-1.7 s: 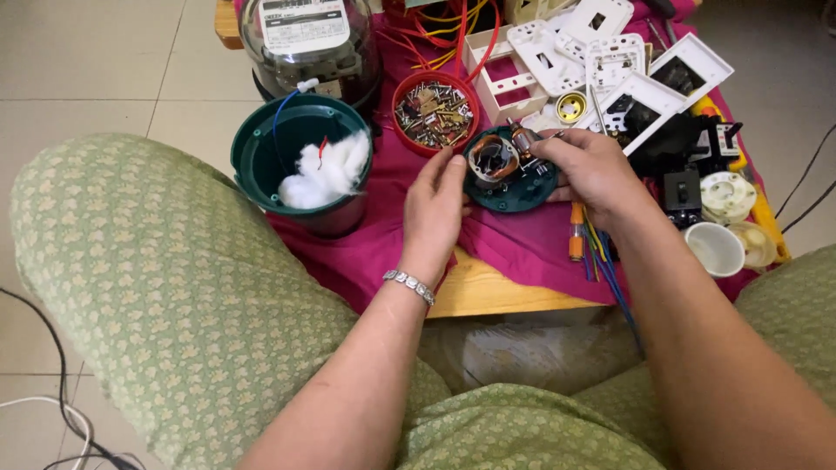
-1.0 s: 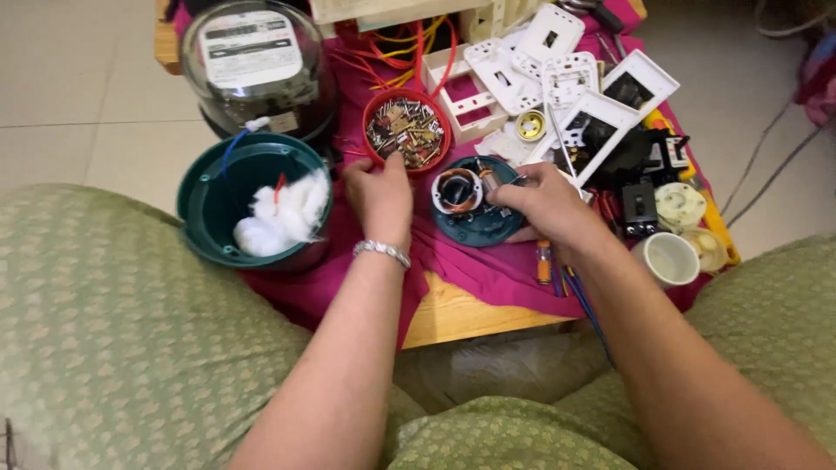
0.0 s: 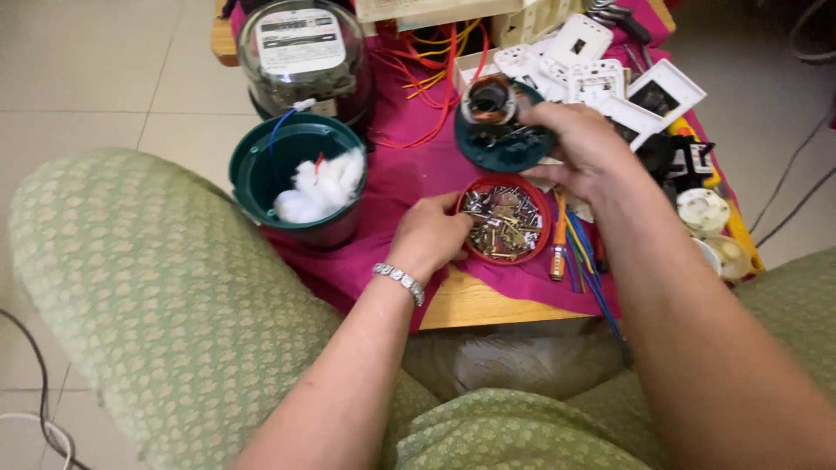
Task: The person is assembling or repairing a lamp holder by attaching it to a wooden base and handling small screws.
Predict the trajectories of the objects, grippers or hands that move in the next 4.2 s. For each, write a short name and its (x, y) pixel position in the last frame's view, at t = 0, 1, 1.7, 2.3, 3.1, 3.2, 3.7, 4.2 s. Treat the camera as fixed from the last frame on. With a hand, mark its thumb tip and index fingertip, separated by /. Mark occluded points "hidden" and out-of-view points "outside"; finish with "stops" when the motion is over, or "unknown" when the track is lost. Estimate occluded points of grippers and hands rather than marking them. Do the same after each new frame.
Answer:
teal round base with motor coil: (502, 124) (449, 145) stops
red bowl of screws: (503, 219) (495, 218) (514, 250) stops
white lamp holder with brass socket: (557, 130) (554, 129) (582, 105) (497, 236) (506, 234) (507, 232) (510, 219) (505, 212)
left hand: (468, 222)/(469, 199) (458, 199)/(434, 192) (438, 205)/(433, 210) (479, 218)/(485, 223) (483, 216)/(493, 228) (483, 214)/(494, 226) (485, 214)/(496, 218) (480, 211)/(499, 208)
right hand: (521, 112)/(537, 114) (564, 119)/(571, 109) (611, 116)/(615, 108) (532, 222)/(515, 207) (536, 235)/(534, 213) (535, 234)/(538, 210) (543, 225)/(544, 206) (548, 225)/(533, 207)

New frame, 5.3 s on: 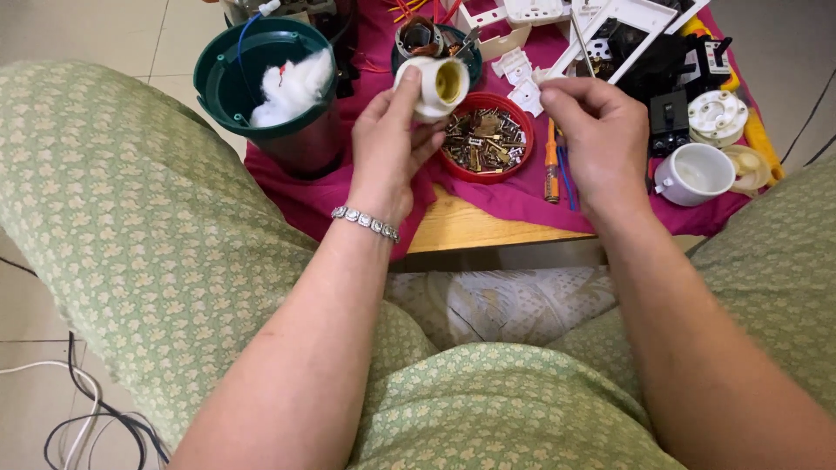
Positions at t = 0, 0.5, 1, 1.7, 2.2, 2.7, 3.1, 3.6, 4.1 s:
white lamp holder with brass socket: (432, 86) (404, 93) (397, 109) (384, 128) stops
left hand: (412, 76)/(427, 88) (379, 94)/(398, 98) (386, 108)/(391, 112) (405, 119)/(352, 138) (459, 169)/(443, 147) stops
right hand: (551, 98)/(544, 90) (530, 132)/(530, 128) (520, 141)/(543, 122) (536, 145)/(530, 130) (515, 153)/(484, 158) (515, 151)/(478, 162) (526, 150)/(489, 153) (513, 155)/(475, 160) (524, 158)/(494, 174)

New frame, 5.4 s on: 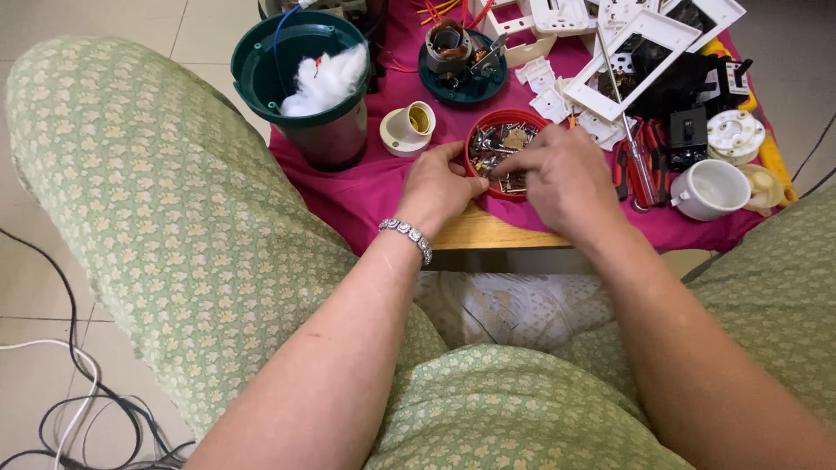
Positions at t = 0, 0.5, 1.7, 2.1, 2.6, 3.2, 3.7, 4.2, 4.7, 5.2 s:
right hand: (542, 168)/(503, 176) (544, 166)/(506, 175) (575, 152)/(544, 139) (579, 151)/(549, 144) (582, 148)/(548, 145) (579, 148)/(547, 152) (576, 156)/(545, 153) (588, 153)/(549, 160) stops

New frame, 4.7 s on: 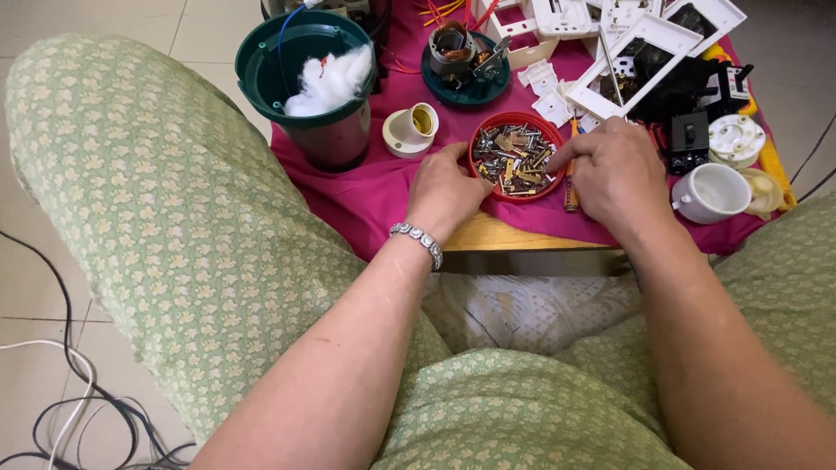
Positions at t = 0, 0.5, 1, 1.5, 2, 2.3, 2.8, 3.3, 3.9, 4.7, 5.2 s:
small metal screw: hidden hidden hidden hidden hidden hidden hidden hidden (526, 169) (514, 141) (508, 132)
left hand: (486, 189)/(471, 152) (487, 189)/(471, 152) (487, 189)/(470, 152) (487, 190)/(470, 153) (486, 191)/(469, 154) (485, 191)/(470, 153) (486, 186)/(472, 153) (490, 183)/(472, 150) (492, 180)/(470, 149) (505, 145)/(507, 136) (499, 135)/(502, 135)
right hand: (592, 157)/(553, 167) (592, 157)/(556, 167) (586, 166)/(547, 178) (582, 170)/(548, 186) (564, 175)/(541, 177) (560, 174)/(545, 186) (538, 181)/(540, 180) (537, 182)/(541, 179) (537, 173)/(542, 171) (519, 155)/(520, 125) (517, 139)/(516, 149)

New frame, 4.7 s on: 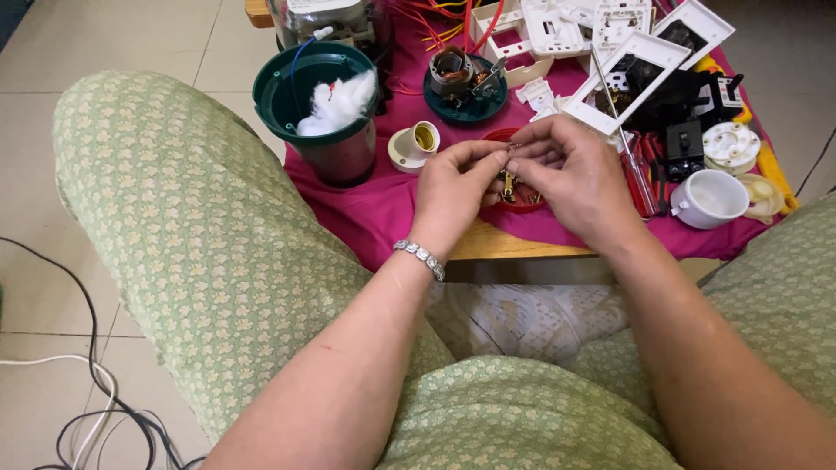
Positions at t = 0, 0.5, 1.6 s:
right hand: (513, 167)/(513, 139) (511, 152)/(511, 162) (515, 156)/(513, 166)

